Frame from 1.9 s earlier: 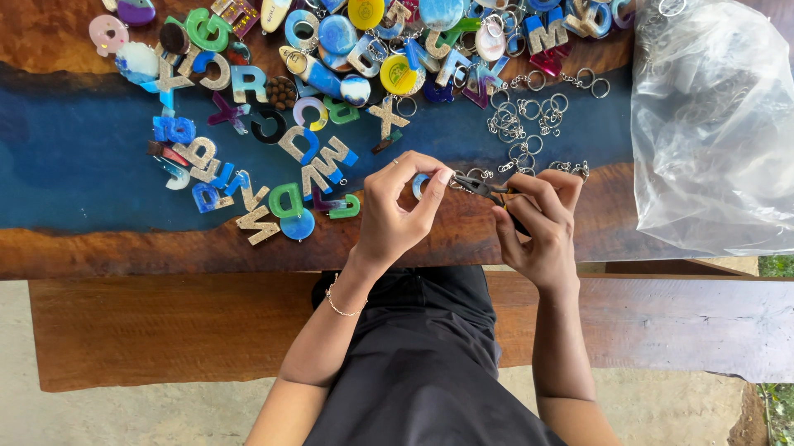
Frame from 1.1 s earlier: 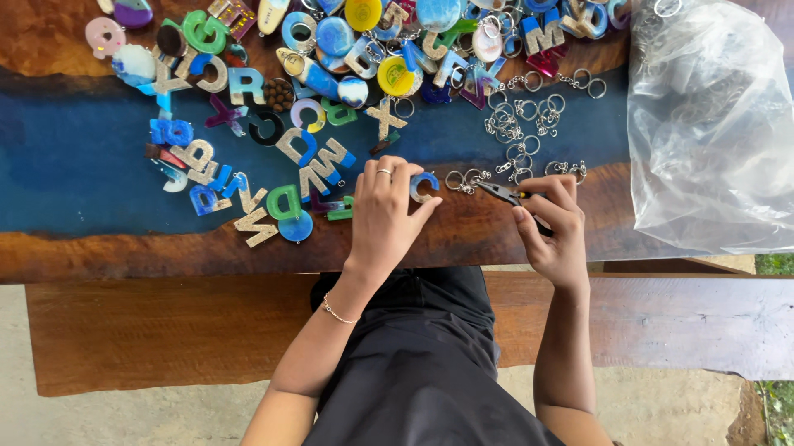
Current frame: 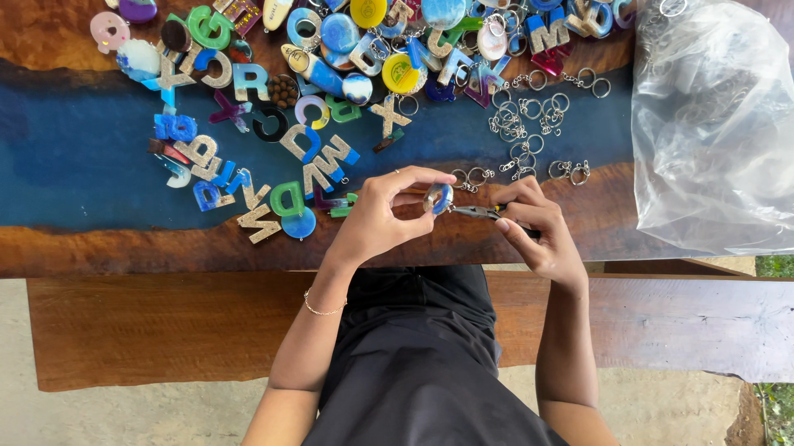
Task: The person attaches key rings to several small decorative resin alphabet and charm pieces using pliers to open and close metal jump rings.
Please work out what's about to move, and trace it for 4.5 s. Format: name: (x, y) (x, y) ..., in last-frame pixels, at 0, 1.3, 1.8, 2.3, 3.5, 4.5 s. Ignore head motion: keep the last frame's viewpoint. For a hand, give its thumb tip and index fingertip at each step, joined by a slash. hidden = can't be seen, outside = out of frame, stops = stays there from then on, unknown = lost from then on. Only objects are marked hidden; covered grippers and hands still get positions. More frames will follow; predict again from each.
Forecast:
needle-nose pliers with black and yellow handles: (493, 213) (492, 202) (495, 202) (497, 203) (494, 204) (511, 182)
left hand: (436, 217)/(454, 182) (448, 186)/(450, 186) (450, 188)/(451, 188) (456, 186)/(459, 189) (454, 187)/(456, 189) (416, 165)/(422, 166)
right hand: (498, 221)/(509, 240) (492, 212)/(503, 225) (494, 211)/(508, 227) (493, 213)/(506, 226) (489, 215)/(496, 227) (513, 198)/(517, 212)

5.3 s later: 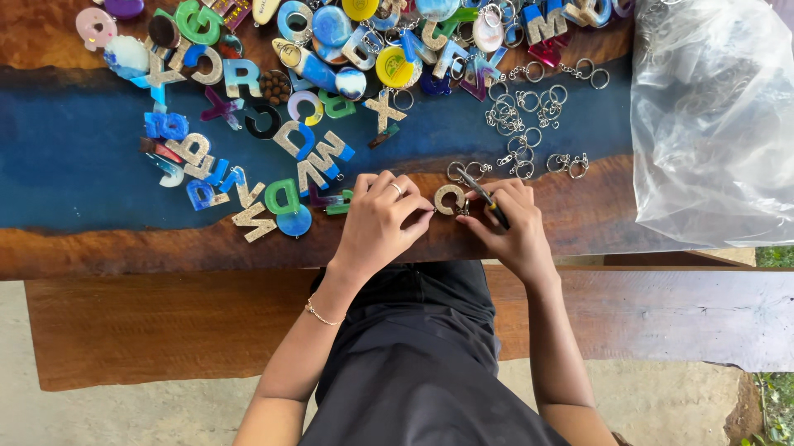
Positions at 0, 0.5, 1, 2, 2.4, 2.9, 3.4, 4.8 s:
needle-nose pliers with black and yellow handles: (485, 197) (534, 180) (539, 177) (539, 177) (529, 182) (521, 175) (521, 177) (490, 205)
silver key ring with chain: (463, 206) (500, 202) (503, 196) (502, 195) (491, 198) (484, 196) (488, 195) (478, 210)
left hand: (429, 209)/(423, 210) (422, 207)/(448, 200) (431, 218)/(435, 199) (438, 214)/(446, 203) (453, 219)/(466, 201) (459, 207)/(466, 196) (460, 205)/(467, 202) (464, 218)/(465, 214)
right hand: (462, 215)/(493, 224) (481, 214)/(497, 195) (486, 204)/(518, 217) (489, 204)/(530, 227) (478, 208)/(526, 231) (468, 203)/(511, 227) (476, 200)/(493, 197) (479, 212)/(510, 233)

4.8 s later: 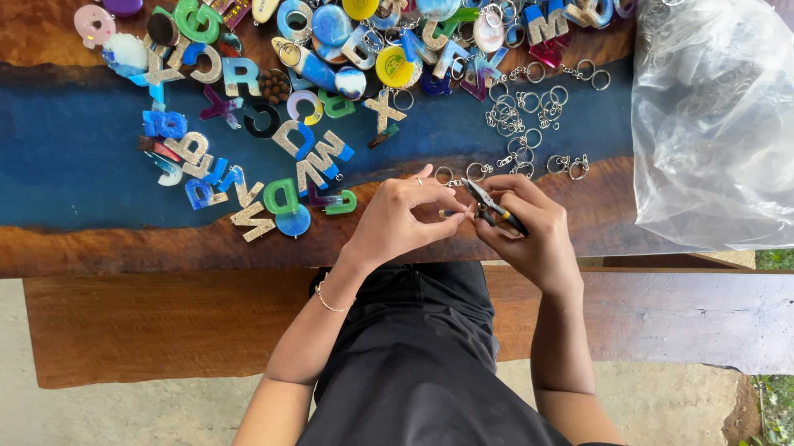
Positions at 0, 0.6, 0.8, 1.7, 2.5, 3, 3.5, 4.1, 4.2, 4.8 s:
needle-nose pliers with black and yellow handles: (491, 206) (533, 169) (534, 168) (535, 171) (531, 172) (526, 174) (525, 169) (525, 166) (516, 173) (496, 178)
silver key ring with chain: (479, 211) (497, 186) (497, 186) (496, 201) (494, 201) (490, 205) (490, 198) hidden hidden hidden
left hand: (465, 219)/(466, 215) (448, 198)/(451, 187) (451, 200)/(454, 189) (460, 202)/(464, 191) (463, 204)/(467, 194) (463, 206)/(466, 197) (465, 211)/(468, 203) (463, 203)/(467, 195) (461, 202)/(464, 194) (464, 207)/(462, 192)
right hand: (480, 213)/(511, 234) (484, 197)/(539, 224) (486, 198)/(538, 224) (490, 213)/(548, 224) (487, 213)/(544, 223) (488, 218)/(546, 224) (484, 211)/(542, 220) (481, 191)/(502, 200) (474, 198)/(484, 195) (469, 209)/(497, 222)

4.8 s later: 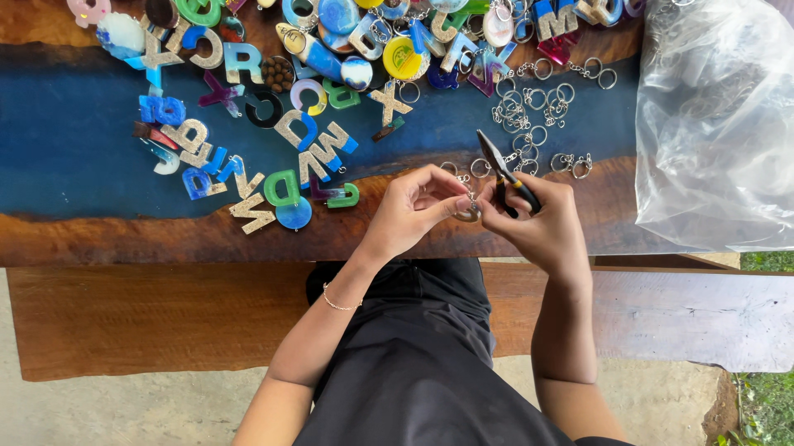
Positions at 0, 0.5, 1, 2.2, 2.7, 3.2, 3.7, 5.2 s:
needle-nose pliers with black and yellow handles: (505, 175) (491, 186) (470, 200) (507, 181) (490, 168) (498, 147) (548, 154) (537, 161)
blue and gold resin letter C: (465, 212) (462, 205) hidden (462, 199) (462, 190) (469, 174) (468, 175) (476, 183)
left hand: (471, 203)/(469, 188) (469, 206)/(471, 197) (471, 210)/(473, 196) (455, 198)/(456, 191) (458, 188)/(461, 184) (460, 179)/(464, 173) (463, 184)/(454, 172) (470, 181)/(461, 197)
right hand: (477, 205)/(505, 218) (470, 209)/(499, 216) (473, 203)/(493, 226) (472, 194)/(518, 225) (460, 187)/(488, 201) (469, 181)/(498, 187) (517, 175)/(551, 190) (492, 184)/(528, 208)

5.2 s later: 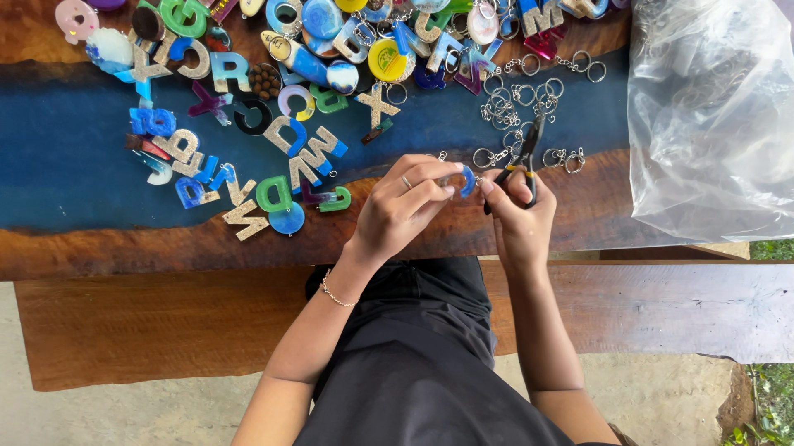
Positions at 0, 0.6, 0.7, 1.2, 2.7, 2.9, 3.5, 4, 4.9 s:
needle-nose pliers with black and yellow handles: (525, 157) (486, 167) (486, 170) (477, 182) (475, 194) (475, 195) (476, 154) (468, 141) (474, 151)
blue and gold resin letter C: (462, 182) (450, 197) (447, 202) (438, 212) (440, 198) (439, 198) (436, 147) (433, 143) (436, 156)
left hand: (455, 180)/(447, 197) (453, 209)/(465, 193) (453, 211)/(459, 201) (451, 217)/(449, 211) (434, 184)/(434, 173) (434, 185)/(434, 174) (431, 141)/(427, 131) (433, 132)/(430, 125) (434, 143)/(431, 134)
right hand: (480, 183)/(517, 205) (457, 203)/(502, 206) (457, 207)/(499, 211) (447, 214)/(483, 223) (467, 209)/(487, 215) (469, 207)/(486, 216) (467, 173)/(485, 178) (459, 160)/(476, 166) (470, 163)/(490, 179)

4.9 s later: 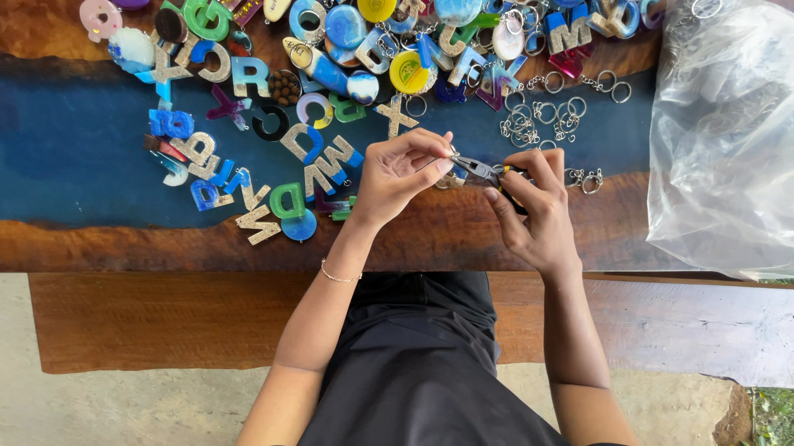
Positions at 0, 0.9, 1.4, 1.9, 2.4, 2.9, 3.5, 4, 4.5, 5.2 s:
needle-nose pliers with black and yellow handles: (493, 175) (538, 189) (545, 190) (542, 192) (613, 217) (680, 220) (652, 192) (630, 180) (617, 172) (617, 187)
blue and gold resin letter C: (453, 175) (432, 78) (421, 22) stops
blue and gold resin letter C: (211, 61) (211, 61) (211, 61) (211, 61) (211, 79) (422, 177) (465, 213) (473, 218) stops
left hand: (452, 164)/(450, 155) (441, 21)/outside (330, 41)/(343, 12) (226, 114)/(219, 87) (225, 92)/(196, 45) (434, 197)/(417, 160) (471, 231)/(475, 204) (479, 232)/(485, 209) (474, 230)/(477, 208) (472, 188)/(479, 181)
right hand: (488, 187)/(506, 203) (540, 203)/(529, 219) (545, 208)/(526, 217) (540, 205)/(521, 216) (609, 228)/(579, 240) (678, 229)/(636, 236) (617, 184)/(621, 177) (604, 183)/(622, 218) (594, 189)/(604, 198) (573, 196)/(595, 222)

